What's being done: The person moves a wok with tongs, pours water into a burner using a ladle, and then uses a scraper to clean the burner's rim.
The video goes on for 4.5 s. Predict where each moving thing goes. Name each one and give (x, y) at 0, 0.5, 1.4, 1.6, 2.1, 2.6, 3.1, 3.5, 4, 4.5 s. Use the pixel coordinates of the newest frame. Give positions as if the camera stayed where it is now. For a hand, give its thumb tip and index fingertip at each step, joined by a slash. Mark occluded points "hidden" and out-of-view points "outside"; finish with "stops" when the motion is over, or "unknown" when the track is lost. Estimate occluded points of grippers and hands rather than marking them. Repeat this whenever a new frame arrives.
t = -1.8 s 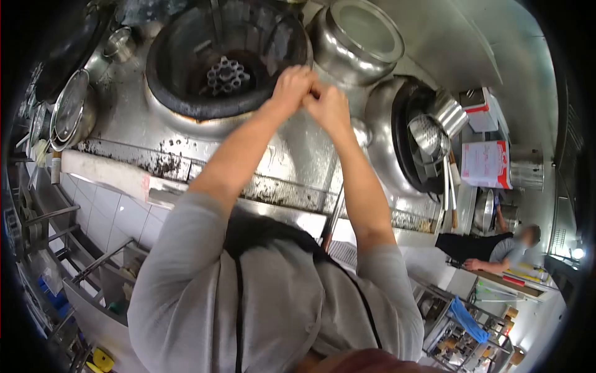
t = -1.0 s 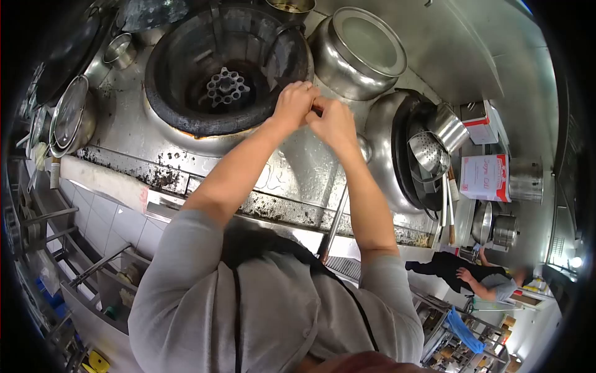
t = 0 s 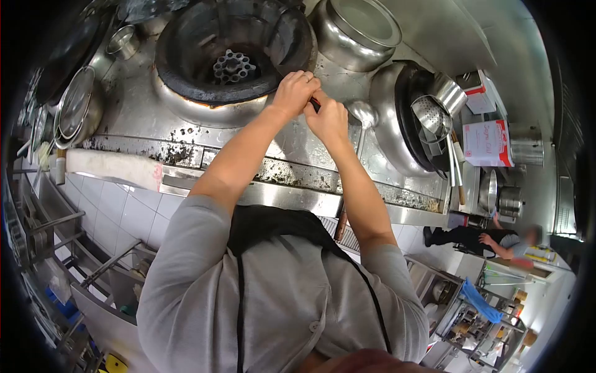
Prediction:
scraper with red and black handle: (302, 93) (299, 93) (307, 81) (309, 82) (317, 64) (322, 60) (321, 62) (326, 53) (325, 52) (321, 52)
left hand: (313, 93)/(313, 88) (311, 93)/(311, 91) (314, 84)/(315, 80) (317, 81)/(319, 78) (322, 67)/(325, 63) (327, 62)/(328, 58) (326, 67)/(329, 60) (331, 59)/(333, 53) (330, 59)/(331, 53) (326, 56)/(326, 49)
right hand: (308, 108)/(310, 100) (309, 106)/(311, 99) (316, 89)/(316, 83) (318, 90)/(318, 84) (326, 71)/(325, 66) (330, 68)/(329, 64) (332, 70)/(330, 66) (336, 59)/(333, 55) (335, 60)/(333, 56) (331, 53)/(328, 49)

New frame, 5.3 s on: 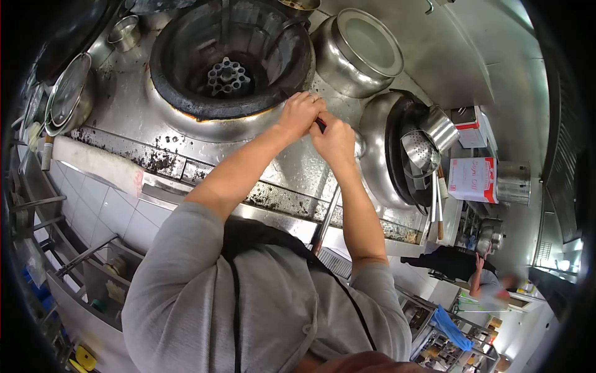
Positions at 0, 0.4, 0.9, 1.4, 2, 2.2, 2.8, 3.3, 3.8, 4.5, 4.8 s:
scraper with red and black handle: (307, 112) (301, 106) (308, 78) (307, 67) (319, 66) (312, 87) (322, 90) (320, 93) (315, 88) (322, 83) (325, 79)
left hand: (317, 114)/(320, 109) (310, 107)/(313, 100) (317, 85)/(318, 81) (316, 69)/(319, 62) (322, 74)/(325, 67) (315, 90)/(321, 83) (326, 94)/(329, 88) (325, 95)/(327, 91) (321, 91)/(324, 88) (325, 86)/(327, 81) (326, 83)/(329, 78)
right hand: (314, 126)/(318, 121) (308, 114)/(309, 109) (315, 86)/(316, 83) (315, 73)/(315, 70) (326, 76)/(324, 73) (321, 96)/(319, 89) (335, 97)/(333, 93) (330, 104)/(328, 96) (326, 100)/(324, 94) (332, 94)/(330, 89) (335, 87)/(332, 82)

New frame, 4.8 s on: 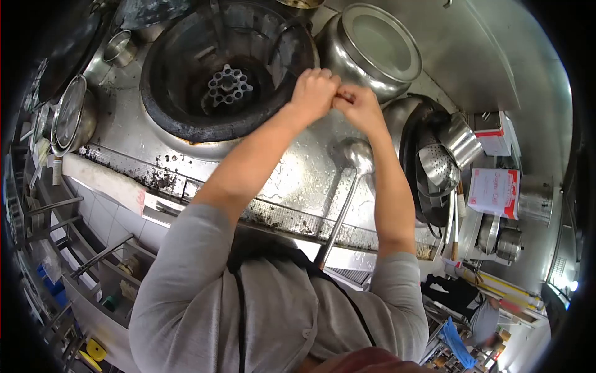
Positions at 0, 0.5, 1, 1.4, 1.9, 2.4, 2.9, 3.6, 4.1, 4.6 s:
scraper with red and black handle: (326, 90) (334, 91) (323, 96) (325, 83) (327, 81) (334, 80) (334, 83) (327, 73) (328, 78) (332, 67)
left hand: (329, 95)/(331, 89) (337, 94)/(339, 89) (329, 99)/(330, 93) (332, 88)/(332, 82) (333, 82)/(335, 76) (339, 81)/(339, 76) (337, 85)/(339, 78) (334, 75)/(333, 70) (332, 74)/(334, 69) (336, 70)/(337, 64)
right hand: (337, 101)/(334, 94) (344, 101)/(342, 96) (331, 105)/(332, 99) (334, 93)/(333, 87) (334, 91)/(334, 88) (344, 87)/(343, 84) (344, 92)/(342, 88) (336, 81)/(336, 76) (338, 83)/(338, 79) (341, 76)/(341, 72)

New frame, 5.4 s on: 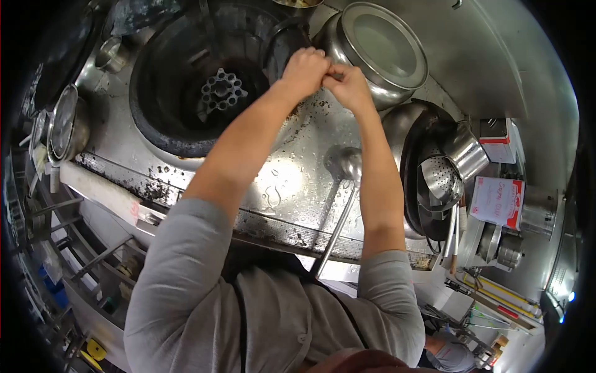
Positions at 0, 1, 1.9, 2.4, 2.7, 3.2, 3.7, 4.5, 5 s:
scraper with red and black handle: (318, 70) (286, 160) (269, 148) (274, 152) (277, 152) (295, 145) (309, 112) (320, 103) (315, 119)
left hand: (324, 74)/(325, 68) (301, 158)/(298, 154) (290, 150)/(286, 148) (295, 154)/(289, 152) (299, 154)/(292, 152) (306, 145)/(307, 141) (319, 116)/(322, 112) (327, 106)/(328, 101) (326, 119)/(326, 114)
right hand: (327, 81)/(326, 78) (291, 178)/(294, 170) (277, 170)/(282, 158) (281, 173)/(284, 164) (285, 172)/(289, 160) (304, 161)/(306, 150) (319, 129)/(318, 123) (329, 116)/(328, 113) (329, 133)/(328, 122)

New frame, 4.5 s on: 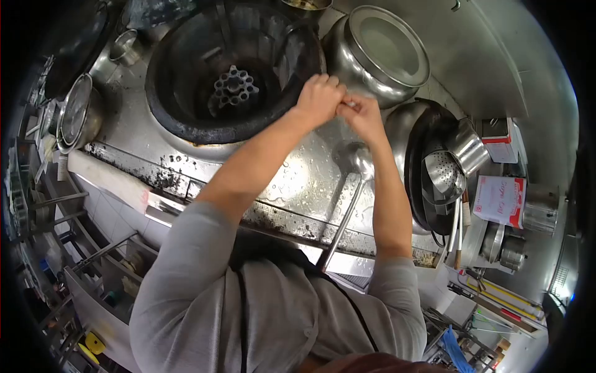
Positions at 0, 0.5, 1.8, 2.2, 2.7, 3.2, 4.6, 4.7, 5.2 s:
scraper with red and black handle: (330, 97) (326, 110) (336, 75) (333, 66) (326, 52) (319, 109) (279, 163) (278, 163) (273, 165)
steel ladle with wooden handle: (348, 211) (348, 211) (348, 211) (348, 211) (348, 211) (348, 211) (424, 112) (422, 93) (408, 81)
left hand: (336, 100)/(337, 95) (336, 111)/(336, 107) (343, 76)/(342, 71) (336, 70)/(337, 64) (334, 55)/(333, 51) (329, 115)/(332, 108) (295, 162)/(290, 153) (293, 161)/(288, 153) (291, 167)/(285, 157)
right hand: (338, 109)/(338, 106) (339, 123)/(338, 113) (347, 91)/(346, 87) (341, 75)/(341, 72) (333, 61)/(334, 59) (329, 122)/(332, 117) (412, 127)/(419, 116) (413, 99)/(411, 99) (417, 78)/(400, 72)

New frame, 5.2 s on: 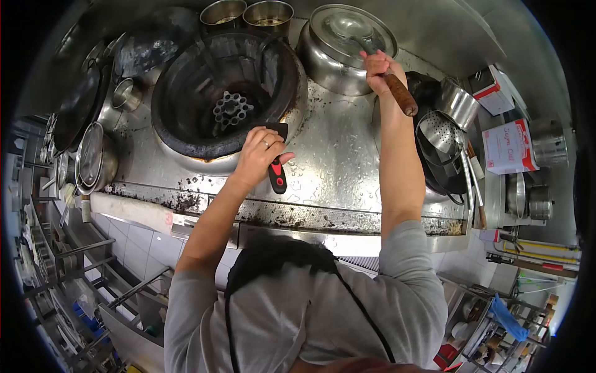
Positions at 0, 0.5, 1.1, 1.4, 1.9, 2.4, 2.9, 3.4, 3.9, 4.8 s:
scraper with red and black handle: (275, 159) (242, 186) (218, 195) (198, 201) (186, 206) (185, 200) (181, 205) (176, 208) (167, 215) (210, 231)
steel ladle with wooden handle: (374, 58) (361, 61) (360, 125) (353, 168) (381, 74) (378, 70) (369, 121) (332, 201) (328, 208) (330, 215)
left hand: (291, 157)/(283, 148) (263, 182)/(248, 174) (238, 188)/(224, 181) (219, 188)/(204, 184) (204, 192)/(190, 190) (198, 186)/(189, 187) (196, 189)/(188, 189) (192, 195)/(181, 196) (180, 203)/(172, 203) (222, 213)/(217, 195)
right hand: (378, 50)/(363, 51) (361, 52)/(348, 55) (364, 127)/(349, 126) (342, 189)/(351, 165) (372, 79)/(374, 83) (378, 61)/(362, 61) (369, 111)/(356, 112) (327, 222)/(329, 200) (321, 233)/(336, 215) (270, 221)/(265, 216)

